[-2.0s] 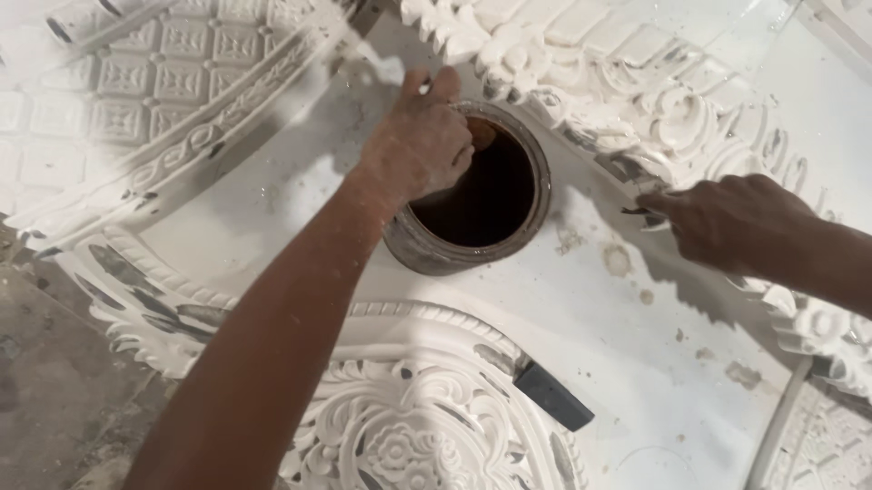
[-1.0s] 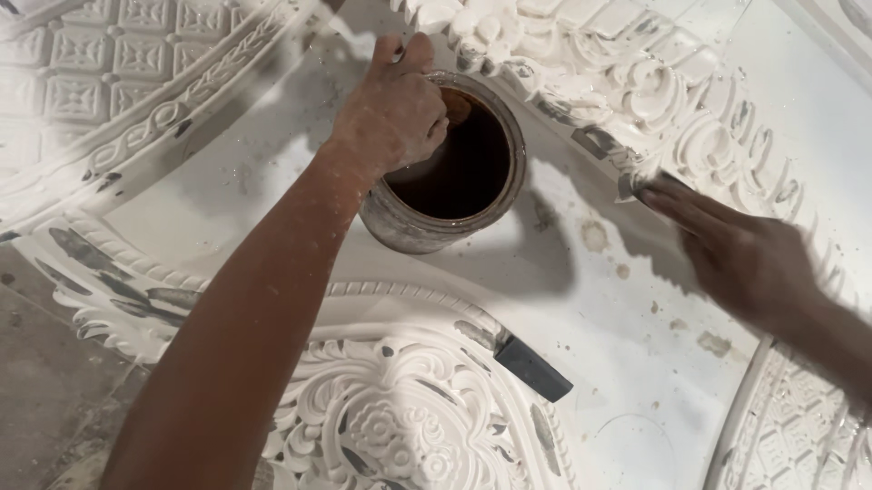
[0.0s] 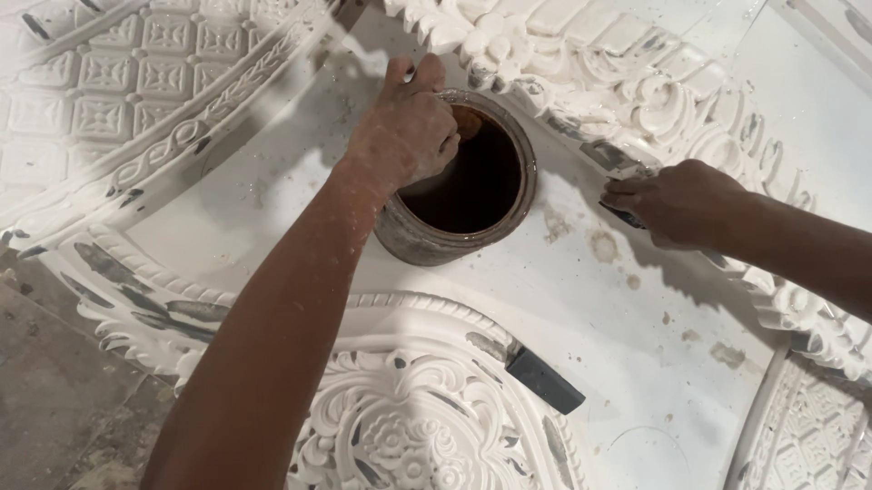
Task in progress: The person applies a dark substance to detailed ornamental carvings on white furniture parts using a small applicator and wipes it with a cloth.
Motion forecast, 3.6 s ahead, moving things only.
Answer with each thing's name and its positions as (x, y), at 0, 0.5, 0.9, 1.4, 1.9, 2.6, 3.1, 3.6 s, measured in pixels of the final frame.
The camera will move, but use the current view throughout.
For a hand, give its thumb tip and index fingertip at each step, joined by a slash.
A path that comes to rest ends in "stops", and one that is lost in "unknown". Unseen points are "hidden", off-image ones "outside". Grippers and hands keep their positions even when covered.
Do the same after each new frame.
black folded sandpaper piece: (621, 207) (640, 209) (617, 189) (621, 178) (645, 160) (607, 186) (628, 203) (451, 212)
white hinged lid with carved floral trim: (593, 48) (593, 48) (593, 48) (593, 48) (593, 48) (593, 48) (593, 48) (611, 18)
left hand: (451, 147)/(416, 148) (451, 146)/(414, 148) (455, 144)/(411, 145) (457, 141)/(416, 141) (454, 143)/(414, 137) (448, 136)/(406, 140) (459, 139)/(415, 134) (552, 86)/(606, 43)
right hand: (674, 212)/(619, 192) (719, 210)/(707, 215) (677, 229)/(612, 200) (693, 230)/(617, 206) (656, 247)/(598, 219) (649, 244)/(604, 200) (692, 269)/(635, 220) (493, 229)/(463, 211)

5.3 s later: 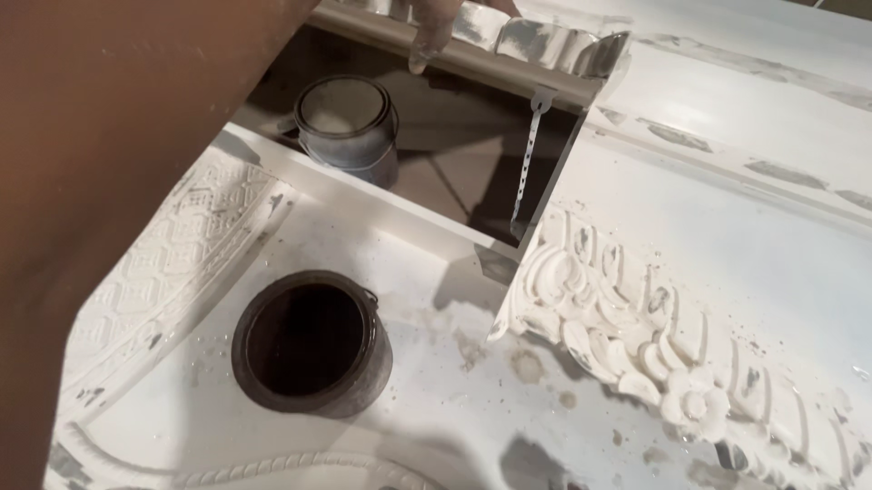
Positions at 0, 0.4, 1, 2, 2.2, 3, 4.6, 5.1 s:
black folded sandpaper piece: hidden (622, 186) (574, 98) (570, 86) (437, 56) hidden hidden hidden
white hinged lid with carved floral trim: (477, 34) (446, 3) (434, 8) outside outside (271, 83) hidden hidden
left hand: (413, 94)/(495, 55) (405, 44)/(498, 6) (406, 49)/(492, 10) (400, 41)/(483, 12) (400, 52)/(487, 19) (407, 223)/(481, 181) unknown
right hand: (600, 435)/(578, 406) (644, 202)/(638, 178) (570, 104)/(585, 80) (551, 107)/(596, 29) (456, 127)/(479, 46) (302, 339)/(303, 328) (550, 234)/(569, 222) (521, 295)/(546, 265)

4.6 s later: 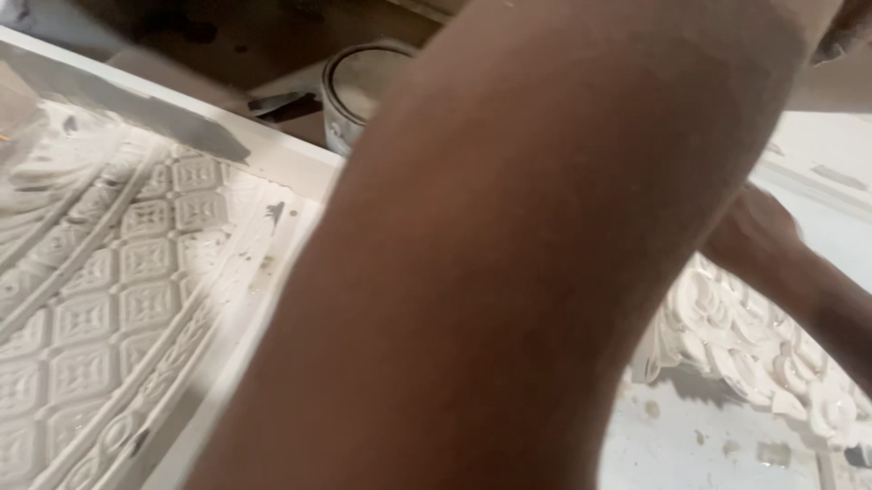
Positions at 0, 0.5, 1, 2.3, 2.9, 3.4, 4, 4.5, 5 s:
black folded sandpaper piece: hidden hidden hidden outside (622, 307) (608, 295) (651, 303) (666, 346) (700, 382)
right hand: (664, 216)/(672, 203) (624, 274)/(637, 244) (656, 322)/(638, 282) outside (613, 309)/(590, 299) (590, 317)/(570, 308) (655, 296)/(660, 297) (662, 369)/(652, 351) (710, 397)/(704, 371)

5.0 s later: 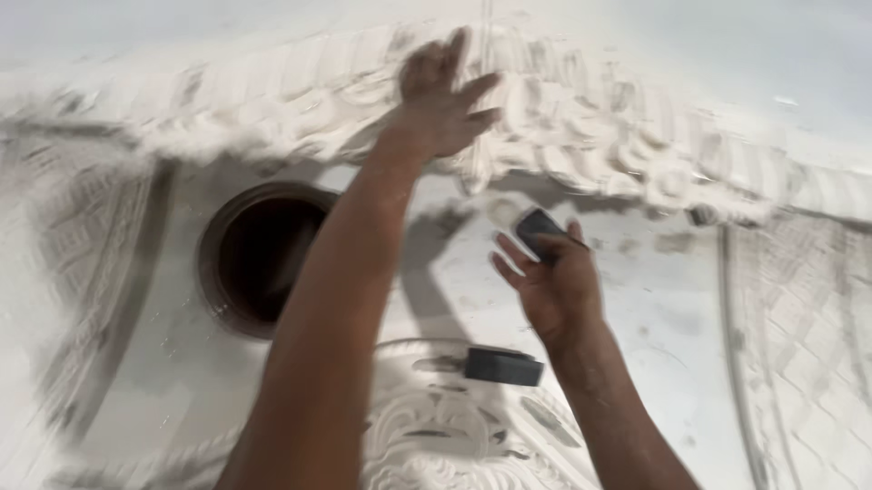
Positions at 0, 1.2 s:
black folded sandpaper piece: (542, 234) (513, 170)
left hand: (489, 118)/(486, 79) (454, 114)/(453, 80)
right hand: (545, 246)/(554, 221) (583, 163)/(518, 188)

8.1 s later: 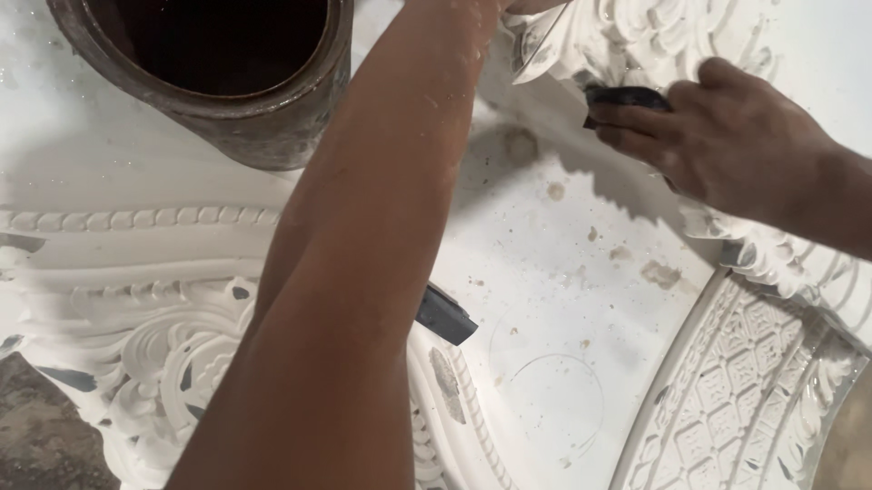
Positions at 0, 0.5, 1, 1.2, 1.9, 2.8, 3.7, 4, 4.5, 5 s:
black folded sandpaper piece: (627, 103) (669, 159) (637, 266) (665, 300) (652, 116) (632, 232) (643, 152) (638, 164) (668, 194) (613, 160)
right hand: (730, 157)/(647, 133) (712, 210)/(627, 180) (684, 291)/(663, 266) (689, 279)/(655, 276) (713, 31)/outside (708, 48)/outside (693, 25)/(703, 30) (694, 39)/(700, 30) unknown

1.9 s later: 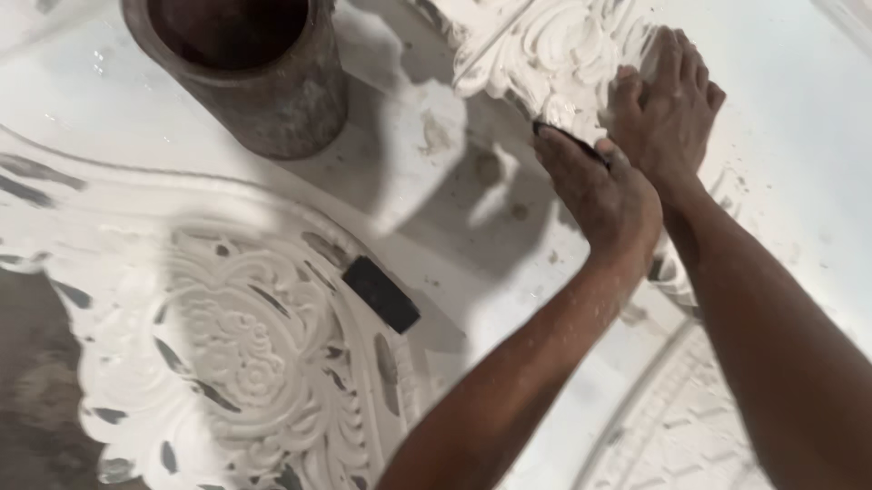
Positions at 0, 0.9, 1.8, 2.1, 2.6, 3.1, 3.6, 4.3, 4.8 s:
black folded sandpaper piece: (572, 143) (550, 239) (545, 162) (548, 175) (577, 203) (516, 167) (462, 175) (554, 155) (541, 144)
left hand: (602, 131)/(538, 129) (573, 227)/(536, 185) (586, 186)/(530, 157) (583, 181)/(524, 156) (588, 197)/(534, 174) (524, 193)/(464, 170) (507, 189)/(462, 155) (571, 177)/(527, 132) (541, 177)/(500, 139)
right hand: (630, 79)/(670, 33) (635, 95)/(670, 47) (612, 75)/(629, 81) (613, 85)/(627, 81) unknown

